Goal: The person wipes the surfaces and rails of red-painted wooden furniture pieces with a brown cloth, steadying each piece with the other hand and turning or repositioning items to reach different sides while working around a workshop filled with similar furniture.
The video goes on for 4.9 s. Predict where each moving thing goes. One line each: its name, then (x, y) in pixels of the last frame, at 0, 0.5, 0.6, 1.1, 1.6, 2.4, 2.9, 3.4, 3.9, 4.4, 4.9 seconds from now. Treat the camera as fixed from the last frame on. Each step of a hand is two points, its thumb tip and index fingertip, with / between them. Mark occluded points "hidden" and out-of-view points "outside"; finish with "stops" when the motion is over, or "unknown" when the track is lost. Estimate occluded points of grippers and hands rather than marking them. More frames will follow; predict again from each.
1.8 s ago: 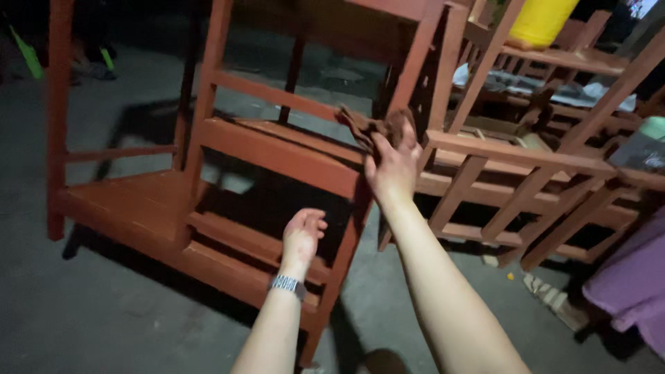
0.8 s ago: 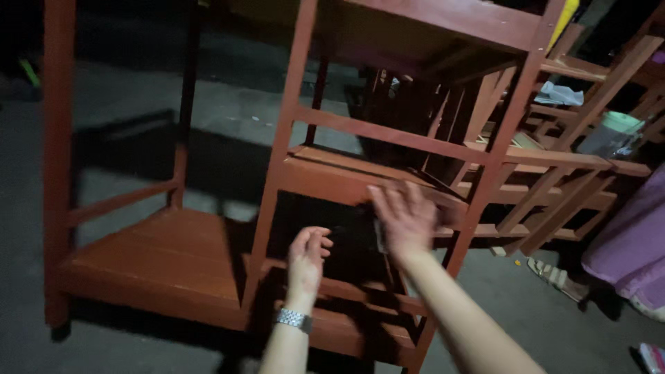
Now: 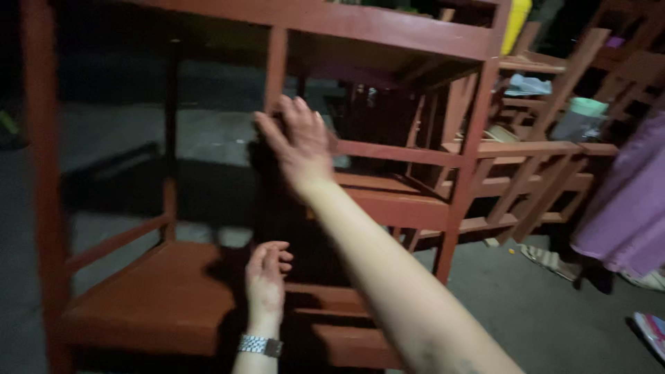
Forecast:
brown cloth: (296, 145) (365, 152) (395, 159) (451, 204) (450, 183) (448, 176) (469, 175) (465, 125) (449, 76) (410, 101) (410, 99)
left hand: (274, 246)/(287, 245) (305, 227)/(313, 228) (315, 221)/(323, 222) (377, 202)/(385, 203) (419, 182)/(426, 184) (415, 166)/(420, 167) (464, 186)/(454, 166) (451, 121)/(446, 109) (416, 81)/(403, 81) (382, 119)/(378, 123) (384, 110)/(378, 117)
right hand: (291, 143)/(262, 114) (362, 162)/(351, 135) (404, 155)/(388, 139) (442, 227)/(462, 187) (456, 189)/(471, 151) (456, 202)/(464, 161) (458, 192)/(497, 147) (462, 157)/(483, 114) (465, 105)/(470, 45) (439, 81)/(420, 56) (438, 80)/(418, 61)

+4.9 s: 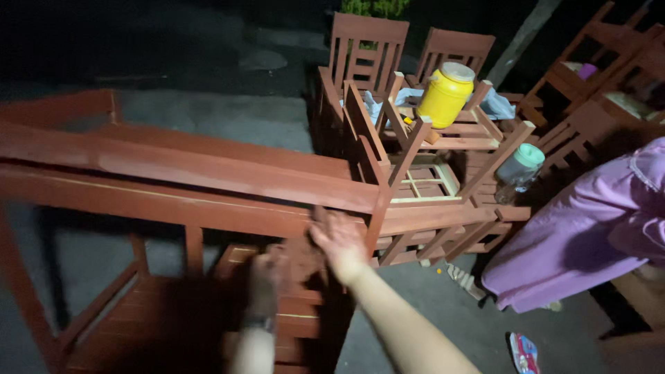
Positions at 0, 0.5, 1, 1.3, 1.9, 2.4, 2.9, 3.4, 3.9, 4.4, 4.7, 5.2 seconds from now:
brown cloth: (304, 252) (348, 230) (348, 228) (351, 228) (338, 227) (277, 222) (142, 201) (214, 215) (343, 237) (404, 268) (411, 251) (375, 225)
left hand: (285, 256)/(282, 255) (317, 236)/(313, 232) (322, 240)/(319, 237) (335, 234)/(329, 231) (315, 224)/(316, 224) (256, 222)/(257, 221) (132, 209)/(141, 202) (206, 227)/(197, 220) (328, 244)/(326, 240) (388, 251)/(394, 248) (381, 224)/(389, 227) (272, 211)/(284, 217)
right hand: (326, 242)/(311, 225) (373, 237)/(387, 202) (371, 235)/(372, 175) (363, 232)/(367, 180) (350, 224)/(346, 184) (285, 210)/(282, 174) (154, 179)/(149, 154) (236, 200)/(229, 175) (367, 226)/(355, 195) (410, 264)/(422, 251) (408, 245)/(434, 239) (350, 225)/(396, 228)

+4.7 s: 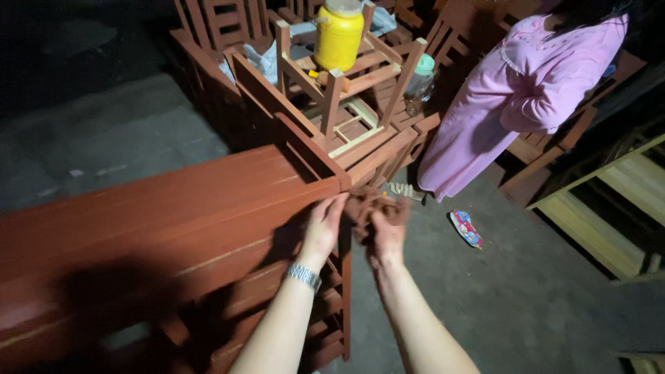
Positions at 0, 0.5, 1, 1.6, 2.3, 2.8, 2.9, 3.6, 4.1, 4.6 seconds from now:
brown cloth: (372, 210) (332, 201) (176, 269) (361, 188) (178, 256) outside outside (12, 312) outside (150, 260)
left hand: (338, 200)/(344, 196) (225, 238)/(239, 235) (122, 277)/(136, 270) (161, 250)/(180, 246) (38, 281)/(77, 273) outside outside outside outside outside
right hand: (368, 208)/(385, 189) (308, 211)/(352, 196) (154, 294)/(183, 265) (343, 182)/(378, 184) (140, 275)/(174, 253) outside outside outside/(45, 303) outside (129, 265)/(174, 239)

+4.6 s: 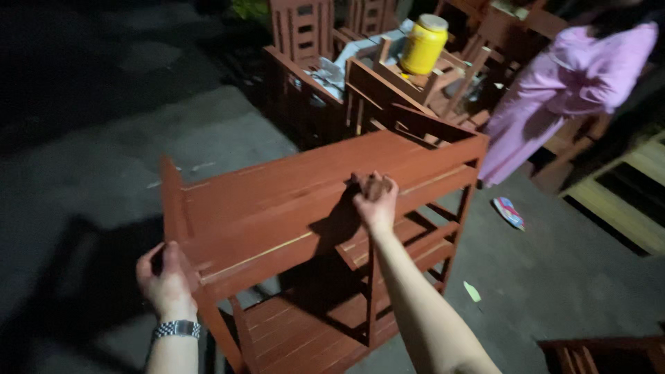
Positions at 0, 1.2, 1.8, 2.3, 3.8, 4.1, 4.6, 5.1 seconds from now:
brown cloth: (373, 187) (288, 201) (229, 263) (191, 289) (233, 327) (247, 326) (216, 314) (221, 300)
left hand: (169, 243)/(158, 247) (150, 247)/(173, 234) (126, 248)/(166, 233) (151, 258)/(179, 259) (211, 325)/(215, 316) (187, 315)/(188, 316) (154, 312)/(163, 307) (194, 312)/(198, 312)
right hand: (360, 190)/(388, 173) (272, 207)/(289, 189) (231, 269)/(247, 234) (165, 319)/(163, 290) (260, 306)/(244, 305) (315, 296)/(294, 296) (253, 310)/(250, 291) (216, 326)/(228, 283)

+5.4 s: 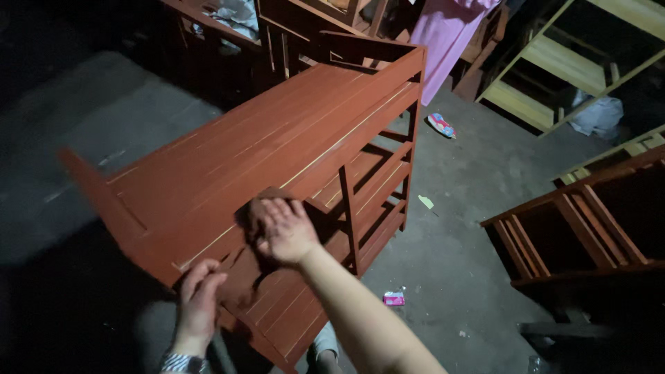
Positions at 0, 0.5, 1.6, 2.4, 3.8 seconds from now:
brown cloth: (255, 244) (306, 189) (374, 132) (348, 163) (186, 313)
left hand: (221, 273)/(220, 274) (289, 214)/(286, 215) (357, 159)/(350, 159) (321, 191)/(316, 192) (147, 327)/(155, 325)
right hand: (262, 246)/(267, 213) (307, 203)/(311, 176) (375, 137)/(380, 117) (348, 142)/(355, 139) (181, 329)/(181, 287)

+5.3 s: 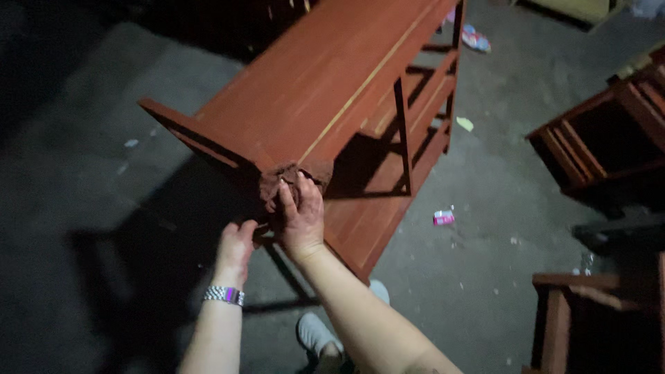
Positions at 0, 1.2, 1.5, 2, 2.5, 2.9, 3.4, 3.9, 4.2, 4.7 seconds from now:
brown cloth: (289, 187) (346, 227) (375, 222) (474, 206) (529, 161) (502, 110) (468, 100) (475, 101) (476, 99) (466, 101)
left hand: (253, 222)/(259, 221) (283, 229)/(290, 227) (348, 215)/(343, 205) (450, 194)/(450, 196) (501, 142)/(499, 145) (483, 90)/(485, 92) (452, 87)/(442, 90) (454, 107)/(441, 106) (470, 87)/(464, 87) (440, 94)/(430, 92)
right hand: (278, 209)/(281, 179) (342, 232)/(353, 213) (407, 222)/(394, 199) (521, 199)/(506, 187) (568, 133)/(555, 126) (511, 107)/(514, 91) (481, 102)/(488, 80) (496, 84)/(484, 64) (481, 95)/(471, 80) (485, 86)/(471, 88)

